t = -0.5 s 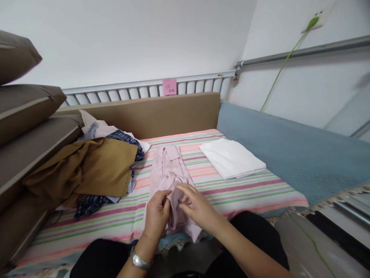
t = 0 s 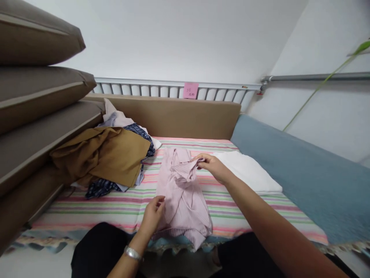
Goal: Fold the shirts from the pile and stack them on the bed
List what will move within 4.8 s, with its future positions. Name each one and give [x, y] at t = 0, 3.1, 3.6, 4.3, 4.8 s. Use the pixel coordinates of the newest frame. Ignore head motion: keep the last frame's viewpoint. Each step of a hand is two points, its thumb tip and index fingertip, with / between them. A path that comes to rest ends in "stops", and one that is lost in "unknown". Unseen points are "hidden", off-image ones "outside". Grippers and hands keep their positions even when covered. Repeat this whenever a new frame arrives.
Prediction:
pink striped shirt: [182, 195] [181, 180] [185, 186] [176, 197] [180, 199]
right hand: [197, 164]/[193, 161] [171, 145]/[171, 145] [175, 153]/[176, 149] [178, 175]/[176, 176] [183, 222]/[181, 222]

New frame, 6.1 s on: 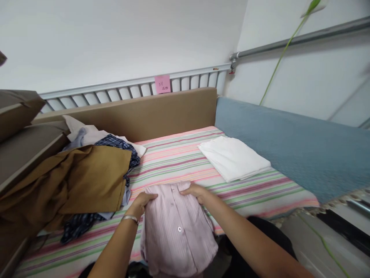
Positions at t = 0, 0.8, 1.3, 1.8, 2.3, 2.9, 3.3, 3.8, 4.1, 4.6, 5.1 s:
pink striped shirt: [178, 228] [165, 192] [170, 216] [171, 215] [172, 215] [171, 211] [172, 210] [171, 211] stops
left hand: [159, 194]/[157, 194] [146, 207]/[149, 207] [141, 247]/[148, 240] [146, 192]/[144, 192] unknown
right hand: [179, 195]/[178, 189] [184, 200]/[179, 199] [202, 221]/[191, 222] [192, 187]/[191, 188] [188, 188]/[188, 187] [188, 187]/[183, 183] [175, 171]/[176, 168] [167, 179]/[160, 179] [171, 190]/[163, 195] [192, 177]/[192, 181] [184, 180]/[184, 182]

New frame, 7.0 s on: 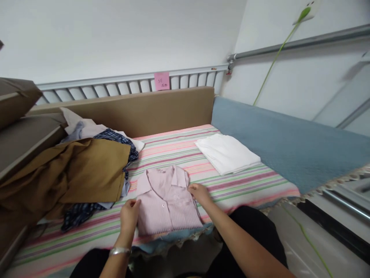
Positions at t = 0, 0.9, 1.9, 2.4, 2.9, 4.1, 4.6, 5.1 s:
pink striped shirt: [166, 202] [168, 202] [165, 203] [163, 192] [194, 177] [225, 151] [226, 151] [226, 148]
left hand: [141, 201]/[140, 205] [132, 234]/[129, 232] [149, 219]/[147, 213] unknown
right hand: [189, 189]/[187, 192] [198, 196]/[198, 202] [188, 211]/[185, 210] [178, 203]/[177, 201] [224, 166]/[216, 160] [244, 154]/[241, 152] [246, 147]/[247, 142] [239, 144]/[235, 143]

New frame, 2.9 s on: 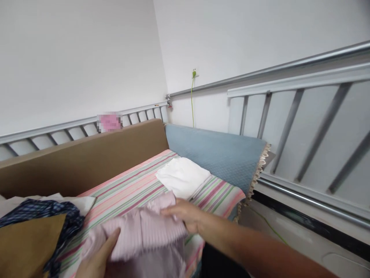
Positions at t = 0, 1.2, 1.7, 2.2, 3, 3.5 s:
pink striped shirt: [139, 239] [183, 176] [183, 176] [182, 174] [183, 184] [183, 182]
left hand: [118, 232]/[116, 225] [189, 192]/[185, 192] [184, 197]/[184, 201] [196, 189]/[193, 179] [163, 168]/[162, 168] [164, 163]/[163, 165]
right hand: [161, 214]/[157, 205] [197, 174]/[195, 173] [196, 167]/[196, 161] [190, 167]/[187, 165] [180, 159]/[176, 155] [178, 154]/[178, 153]

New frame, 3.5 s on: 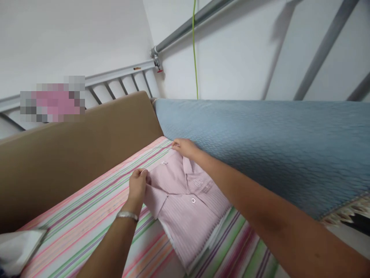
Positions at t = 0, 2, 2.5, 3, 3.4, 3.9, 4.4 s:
pink striped shirt: [185, 201] [183, 212] stops
left hand: [148, 169]/[147, 172] outside unknown

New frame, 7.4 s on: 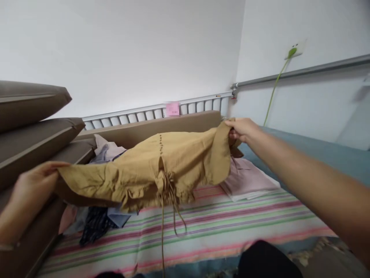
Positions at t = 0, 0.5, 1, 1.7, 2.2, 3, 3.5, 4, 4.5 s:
mustard brown blouse: [159, 166] [171, 209] [171, 213] [174, 218] [174, 221] [175, 201] [176, 193] stops
right hand: [224, 122]/[225, 126] [229, 189]/[231, 190] [226, 219]/[226, 218] [234, 240]/[237, 237] [240, 251]/[243, 253] [198, 212]/[197, 202] unknown

